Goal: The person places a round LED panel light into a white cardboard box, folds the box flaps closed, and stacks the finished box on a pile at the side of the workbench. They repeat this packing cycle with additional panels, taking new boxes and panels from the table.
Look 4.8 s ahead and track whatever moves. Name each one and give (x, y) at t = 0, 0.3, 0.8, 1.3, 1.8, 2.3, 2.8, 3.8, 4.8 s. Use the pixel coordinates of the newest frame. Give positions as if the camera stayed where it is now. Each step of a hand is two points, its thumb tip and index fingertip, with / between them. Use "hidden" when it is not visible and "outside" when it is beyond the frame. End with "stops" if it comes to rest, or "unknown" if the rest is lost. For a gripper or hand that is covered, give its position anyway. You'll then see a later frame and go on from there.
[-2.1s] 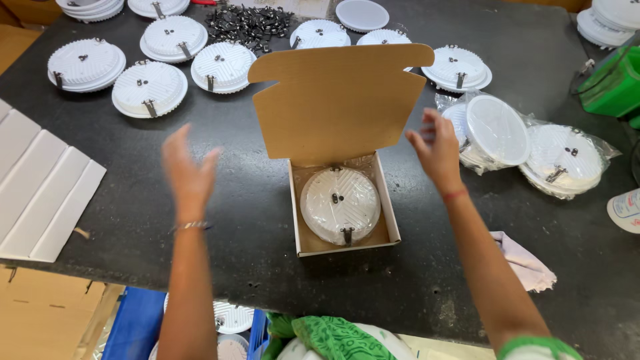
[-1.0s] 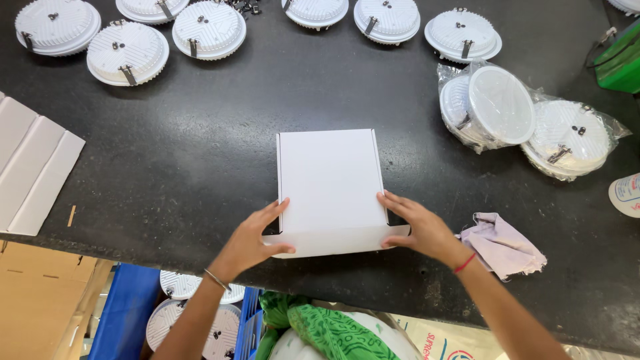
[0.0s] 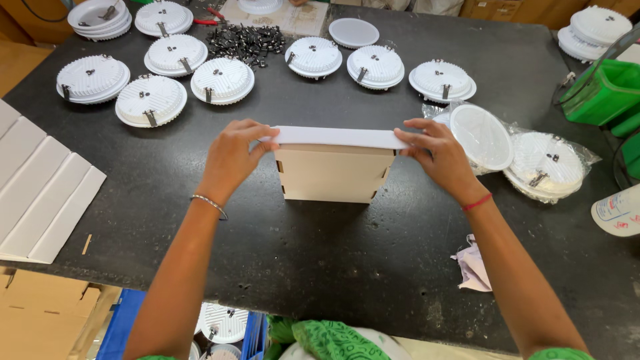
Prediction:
white cardboard box: (333, 165) (332, 160) (336, 159) (334, 155) (331, 159) (341, 173) (334, 240) outside outside
left hand: (278, 144)/(275, 133) (278, 111)/(279, 110) (285, 114)/(284, 111) (284, 127)/(284, 117) (280, 140)/(280, 139) (284, 174)/(281, 176) (195, 229)/(171, 224) (72, 206)/outside outside
right hand: (403, 152)/(398, 133) (401, 123)/(400, 119) (401, 134)/(401, 121) (401, 147)/(403, 129) (384, 174)/(405, 163) (364, 238)/(347, 241) (376, 227)/(377, 227) (132, 187)/(128, 198) unknown

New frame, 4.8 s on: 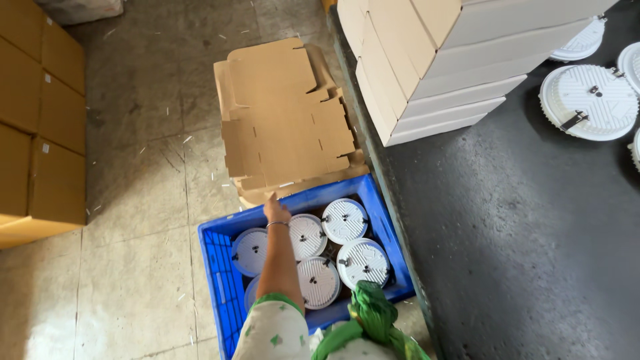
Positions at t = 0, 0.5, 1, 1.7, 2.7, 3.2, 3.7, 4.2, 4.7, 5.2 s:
stack of flat cardboard box blanks: (283, 115) (285, 114) (252, 132) (406, 245) outside outside outside stops
white cardboard box: hidden hidden hidden hidden (557, 347) outside outside outside outside outside
left hand: (270, 176)/(272, 184) (258, 149)/(259, 153) (211, 201)/(213, 194) (323, 273)/(329, 260) (427, 265)/(419, 235) (464, 293)/(472, 264) (458, 325)/(478, 300) outside/(528, 333) (571, 309)/(572, 298) (567, 344)/(571, 326)

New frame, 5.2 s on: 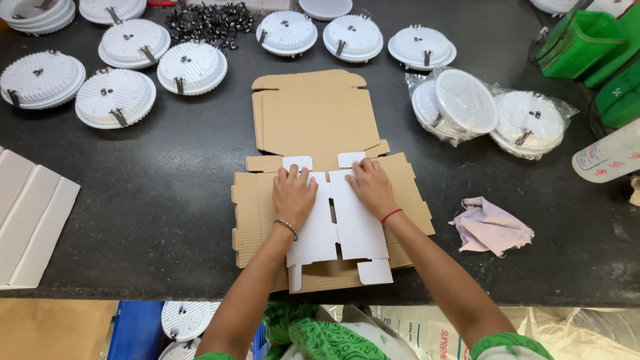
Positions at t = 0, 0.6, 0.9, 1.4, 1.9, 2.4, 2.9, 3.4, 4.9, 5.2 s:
white cardboard box: (330, 200) (328, 200) (328, 195) (327, 199) (333, 175) (332, 170) (343, 170) (334, 169) (350, 163) (350, 168)
left hand: (313, 179)/(305, 169) (264, 145)/(280, 158) (231, 260)/(239, 260) (309, 281)/(309, 254) (253, 146)/(264, 141) (258, 146)/(286, 156) (302, 173)/(285, 165) (289, 176)/(273, 166) (353, 238)/(340, 230) (347, 259)/(337, 241)
right hand: (344, 175)/(351, 163) (385, 134)/(365, 153) (452, 231)/(426, 237) (351, 307)/(348, 284) (365, 239)/(356, 236) (364, 242)/(353, 238) (347, 251)/(336, 250) (318, 246)/(325, 225) (398, 204)/(388, 197) (391, 222)/(379, 210)

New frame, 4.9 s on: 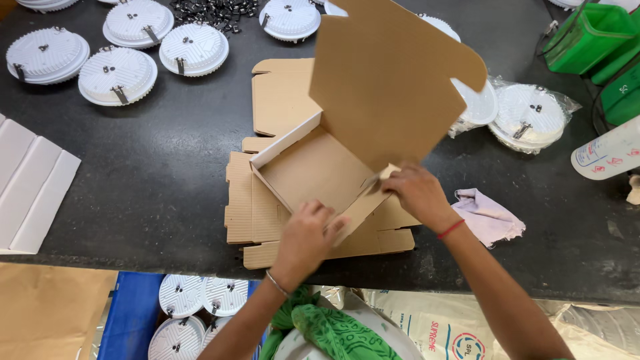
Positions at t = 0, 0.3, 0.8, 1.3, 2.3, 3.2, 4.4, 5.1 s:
white cardboard box: (345, 150) (345, 155) (345, 151) (340, 149) (336, 155) (310, 160) (334, 154) (337, 143)
round LED panel light in plastic wrap: (478, 100) (478, 100) (478, 100) (478, 100) (478, 100) (478, 86) (325, 191) (325, 191)
left hand: (344, 223)/(332, 215) (337, 243)/(329, 225) (332, 235)/(330, 234) (327, 224)/(322, 219) (342, 216)/(325, 217) (374, 216)/(347, 182) (266, 122)/(237, 99) (269, 85)/(258, 83)
right hand: (392, 193)/(382, 185) (383, 210)/(372, 198) (380, 209)/(372, 199) (374, 200)/(361, 197) (339, 217)/(346, 206) (446, 91)/(453, 85) (400, 110)/(414, 97) (395, 86)/(407, 81)

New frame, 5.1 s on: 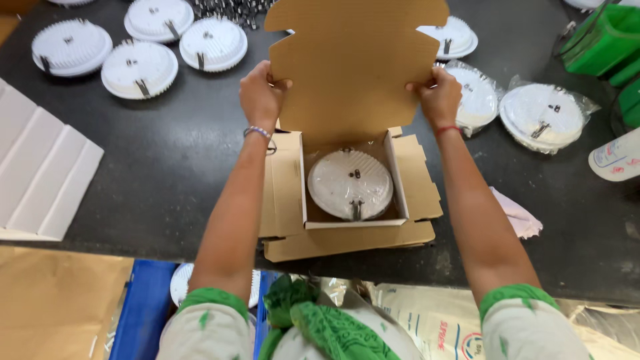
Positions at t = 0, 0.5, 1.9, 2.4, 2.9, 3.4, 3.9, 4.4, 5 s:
white cardboard box: (352, 140) (350, 139) (347, 181) (349, 116) (348, 109) (349, 111) (342, 114) (339, 112) (335, 112)
left hand: (288, 81)/(277, 78) (292, 88)/(280, 82) (307, 208)/(289, 162) (293, 94)/(287, 85) (295, 58)/(291, 57) (298, 76)/(292, 69) (298, 109)/(286, 76) (303, 109)/(277, 73) (301, 111)/(271, 79)
right hand: (411, 84)/(424, 79) (412, 94)/(420, 86) (408, 198)/(407, 159) (418, 97)/(416, 74) (418, 68)/(416, 62) (419, 83)/(419, 63) (413, 106)/(413, 99) (425, 270)/(434, 268) (386, 256)/(377, 244)

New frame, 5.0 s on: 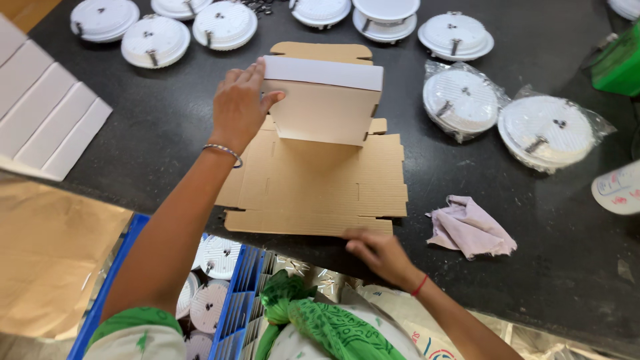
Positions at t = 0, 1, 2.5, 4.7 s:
white cardboard box: (322, 100) (323, 109) (316, 122) hidden
left hand: (284, 93)/(259, 59) (271, 114)/(267, 114) (307, 193)/(310, 182) unknown
right hand: (350, 249)/(345, 237) (341, 117)/(359, 73) (348, 122)/(356, 104) (405, 243)/(406, 244)

